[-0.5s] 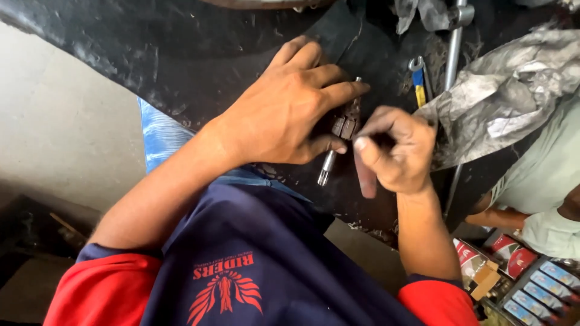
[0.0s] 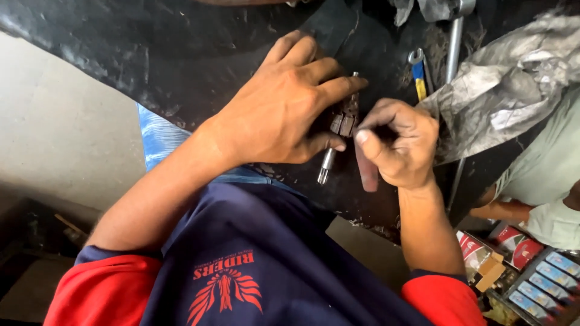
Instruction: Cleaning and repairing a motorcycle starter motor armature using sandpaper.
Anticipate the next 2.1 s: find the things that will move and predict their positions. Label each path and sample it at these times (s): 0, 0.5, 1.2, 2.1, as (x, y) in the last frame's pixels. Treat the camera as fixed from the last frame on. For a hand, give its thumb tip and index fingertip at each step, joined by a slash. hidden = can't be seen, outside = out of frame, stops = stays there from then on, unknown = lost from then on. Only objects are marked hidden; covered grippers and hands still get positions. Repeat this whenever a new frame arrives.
right hand: (365, 127)/(369, 131) (366, 127)/(370, 132) (366, 131)/(371, 132) (359, 142)/(364, 141)

